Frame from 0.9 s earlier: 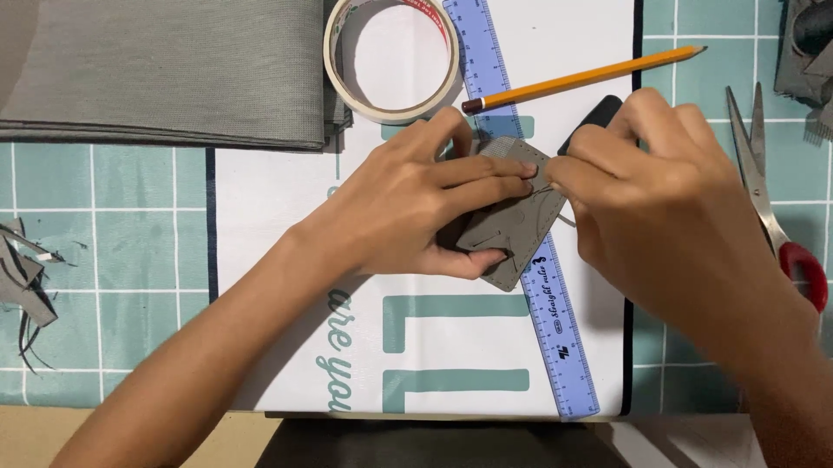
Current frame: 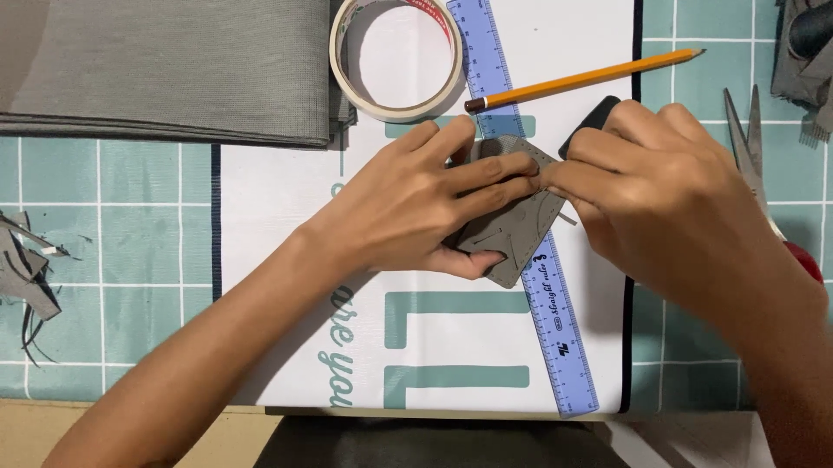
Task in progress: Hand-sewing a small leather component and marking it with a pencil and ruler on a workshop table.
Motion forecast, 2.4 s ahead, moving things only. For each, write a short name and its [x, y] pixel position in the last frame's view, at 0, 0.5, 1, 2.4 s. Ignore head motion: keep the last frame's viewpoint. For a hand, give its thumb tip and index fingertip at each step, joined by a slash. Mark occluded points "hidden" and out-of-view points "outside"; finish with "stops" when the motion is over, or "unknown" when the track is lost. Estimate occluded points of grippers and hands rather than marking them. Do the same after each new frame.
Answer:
right hand: [605, 154]/[578, 193] [620, 171]/[566, 191] [600, 165]/[556, 183] [602, 171]/[555, 185]

